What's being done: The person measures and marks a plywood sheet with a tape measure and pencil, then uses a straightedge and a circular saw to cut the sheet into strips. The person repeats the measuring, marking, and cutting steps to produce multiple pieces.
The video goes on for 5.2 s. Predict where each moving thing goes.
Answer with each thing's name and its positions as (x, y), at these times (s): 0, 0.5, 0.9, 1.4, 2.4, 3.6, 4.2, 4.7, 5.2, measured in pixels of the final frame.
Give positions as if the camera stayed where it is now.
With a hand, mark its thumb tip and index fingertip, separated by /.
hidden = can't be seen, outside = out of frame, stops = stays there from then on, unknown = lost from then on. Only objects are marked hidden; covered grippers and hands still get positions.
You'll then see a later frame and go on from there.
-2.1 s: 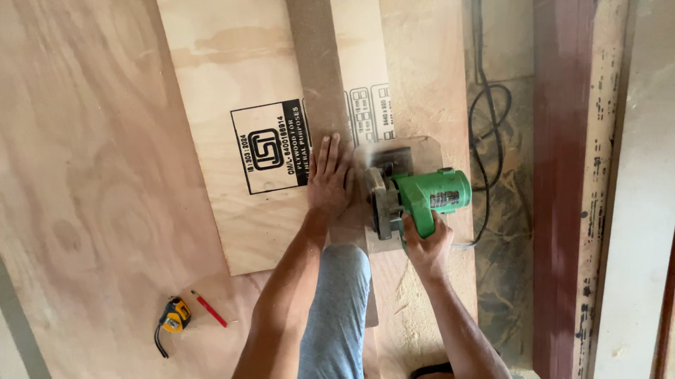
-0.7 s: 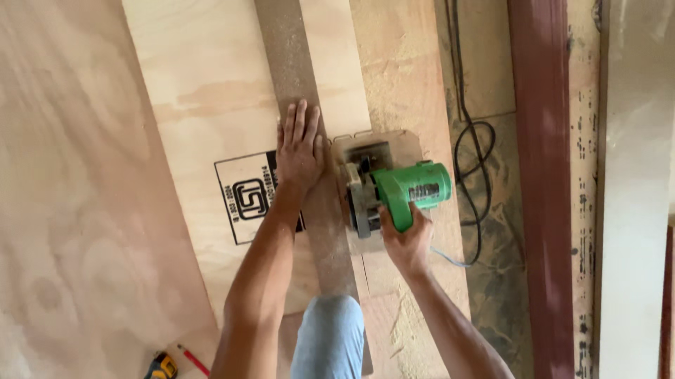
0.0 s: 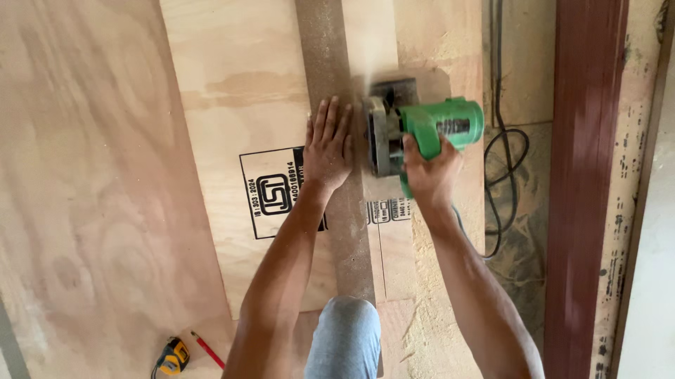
green circular saw: (418, 128) (413, 72) (407, 54) (418, 58) outside (503, 188) (555, 237) outside outside
long brown straightedge: (333, 153) (325, 159) (324, 138) (334, 6) outside (427, 106) (507, 183) (586, 121) (583, 173)
left hand: (348, 135)/(347, 104) (347, 138)/(345, 108) (346, 117)/(345, 86) (343, 21)/outside outside (374, 150)/(365, 117) (394, 164)/(386, 129) (404, 160)/(395, 126) (410, 159)/(404, 125)
right hand: (412, 134)/(414, 142) (401, 66)/(399, 79) (399, 44)/(399, 50) (411, 39)/(411, 49) outside (599, 230)/(577, 220) outside/(643, 297) outside outside

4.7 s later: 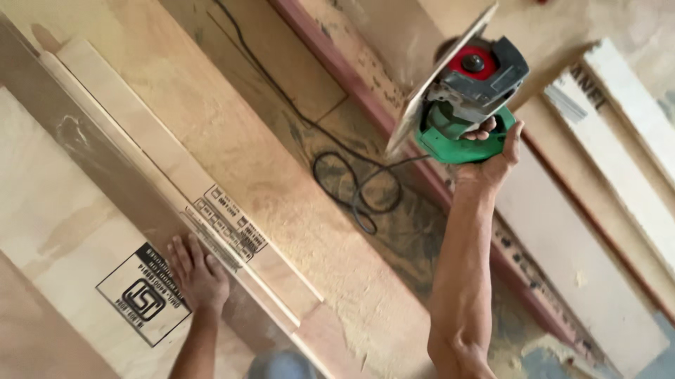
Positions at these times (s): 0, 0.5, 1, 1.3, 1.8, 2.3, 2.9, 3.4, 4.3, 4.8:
green circular saw: (464, 95) (520, 83) (512, 85) (512, 83) (477, 111) stops
long brown straightedge: (142, 211) (195, 227) (187, 254) (182, 257) (181, 333) (192, 365) outside outside stops
stamped plywood sheet: (84, 237) (84, 237) (84, 237) (84, 237) (84, 237) (84, 237) (84, 237) (209, 240) (194, 252) (207, 262)
narrow plywood strip: (185, 174) (185, 174) (185, 174) (185, 174) (185, 174) (185, 174) (264, 216) (266, 207) (268, 262) (268, 262)
left hand: (210, 251)/(190, 231) (213, 247)/(194, 227) (214, 249)/(193, 230) (214, 250)/(193, 230) (244, 294)/(217, 285) (253, 318)/(237, 309) (202, 347)/(210, 366) (184, 375)/(163, 374) (191, 373)/(174, 372) (205, 364)/(187, 365)
right hand: (526, 123)/(503, 119) (562, 105)/(540, 99) (553, 97)/(532, 95) (571, 110)/(545, 111) (322, 308)/(327, 303) (297, 338)/(312, 340) (300, 298)/(299, 288) (295, 255)/(303, 234) (289, 273)/(304, 270) (302, 260)/(317, 261)

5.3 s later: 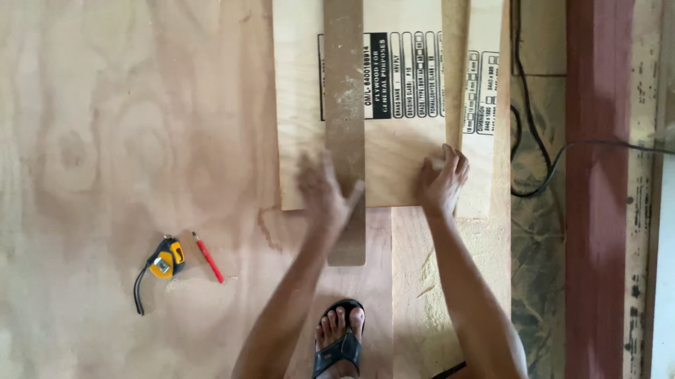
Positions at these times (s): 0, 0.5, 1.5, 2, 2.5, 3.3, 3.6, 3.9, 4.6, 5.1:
long brown straightedge: (345, 105) (257, 99) (237, 149) stops
stamped plywood sheet: (369, 84) (363, 117) stops
yellow and black tape measure: (167, 259) (167, 259) (177, 271) (306, 204) (363, 194) (346, 176) stops
red pencil: (209, 258) (209, 258) (208, 262) (338, 198) (453, 181) (472, 161) (468, 170) (454, 189) (437, 180) (438, 178)
left hand: (357, 180)/(316, 148) (285, 152)/(243, 141) (196, 264)/(176, 256) (313, 205)/(311, 193) (372, 198)/(363, 181) (348, 189)/(358, 174) stops
right hand: (427, 157)/(445, 145) (362, 183)/(368, 162) (229, 272)/(215, 255) (340, 210)/(333, 201) (431, 180)/(432, 174) (467, 164)/(471, 147) (469, 163)/(461, 150) (436, 181)/(425, 175) (421, 181)/(414, 172) (420, 180)/(414, 171)

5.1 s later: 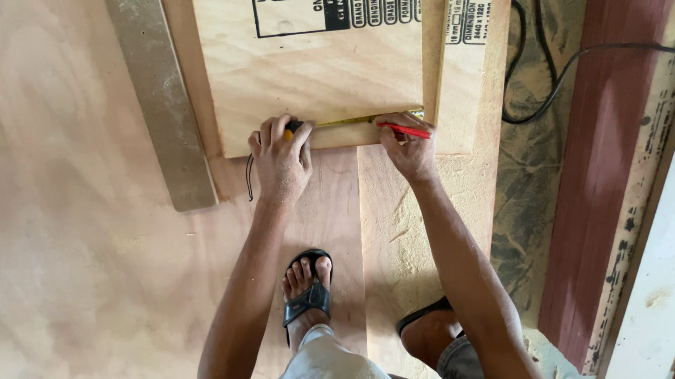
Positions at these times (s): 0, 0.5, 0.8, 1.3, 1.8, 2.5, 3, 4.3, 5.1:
yellow and black tape measure: (291, 131) (290, 132) (290, 131) (290, 132) (290, 132) (290, 134) (257, 94) outside outside
red pencil: (405, 130) (405, 130) (405, 130) (405, 130) (405, 131) (404, 129) (546, 3) outside outside
left hand: (306, 140)/(311, 127) (306, 140)/(309, 127) (305, 140)/(310, 127) (305, 141)/(310, 128) (305, 142)/(310, 127) (302, 147)/(309, 129) (267, 93)/(259, 75) outside outside
right hand: (386, 128)/(379, 118) (385, 129)/(377, 121) (385, 129)/(379, 122) (385, 129)/(378, 123) (385, 130)/(379, 123) (387, 133)/(380, 130) (503, 5)/(486, 11) outside outside

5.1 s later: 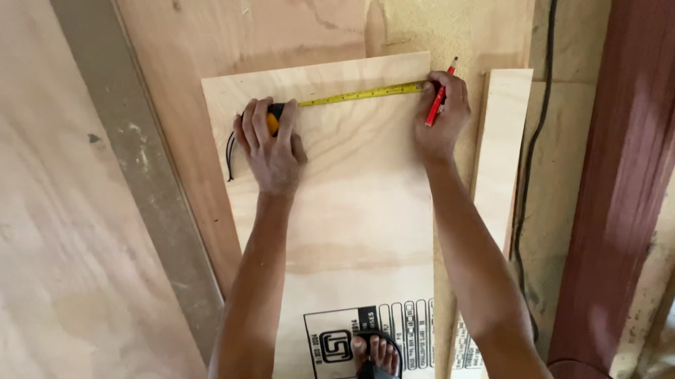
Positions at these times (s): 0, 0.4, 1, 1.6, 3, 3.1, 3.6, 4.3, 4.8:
yellow and black tape measure: (275, 119) (276, 121) (276, 125) (273, 127) (266, 129) (266, 128) (258, 119) (295, 319) outside
red pencil: (439, 97) (433, 116) (413, 112) (410, 113) (406, 115) (408, 115) (412, 103) (480, 358) outside
left hand: (293, 136)/(294, 108) (292, 134)/(293, 107) (291, 135)/(294, 108) (289, 140)/(291, 112) (283, 138)/(284, 112) (283, 138)/(282, 112) (277, 129)/(275, 102) (266, 308)/(292, 294) outside
right hand: (434, 90)/(435, 81) (432, 103)/(422, 83) (394, 107)/(386, 97) (389, 111)/(383, 101) (386, 112)/(379, 105) (385, 114)/(379, 108) (390, 107)/(383, 105) (464, 331)/(458, 321) outside

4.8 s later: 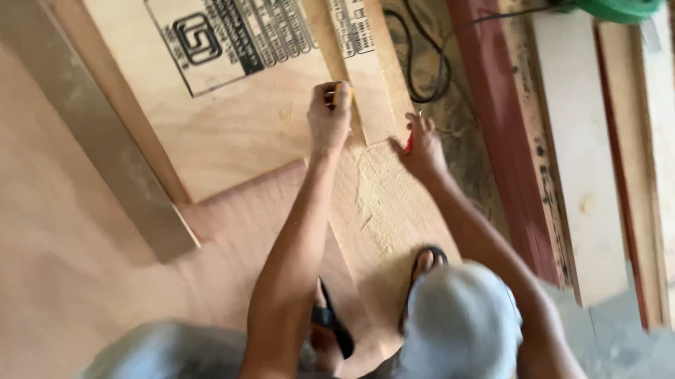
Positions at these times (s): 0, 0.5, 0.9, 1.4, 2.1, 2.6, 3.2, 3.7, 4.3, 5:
long brown straightedge: (84, 132) (84, 132) (84, 132) (84, 132) (84, 132) (84, 132) (68, 99) (82, 90) (181, 48) (250, 47)
yellow and black tape measure: (336, 97) (391, 180) (378, 180) (377, 177) (361, 203) (349, 201) stops
red pencil: (411, 137) (436, 165) (438, 170) (433, 164) (370, 205) (365, 194) stops
left hand: (349, 82)/(342, 85) (408, 181)/(391, 164) (391, 187)/(381, 166) (388, 180)/(386, 164) (363, 183)/(346, 177) (254, 92)/(238, 73) (150, 171)/(94, 174) (179, 202)/(129, 209) (258, 178)/(263, 185) (277, 168)/(281, 179)
right hand: (390, 142)/(411, 115) (408, 171)/(435, 145) (427, 165)/(425, 160) (423, 160)/(423, 154) (382, 203)/(373, 180) (368, 112)/(356, 95) (326, 80)/(317, 65) (264, 197)/(248, 182) (282, 177)/(289, 181) (311, 169)/(312, 175)

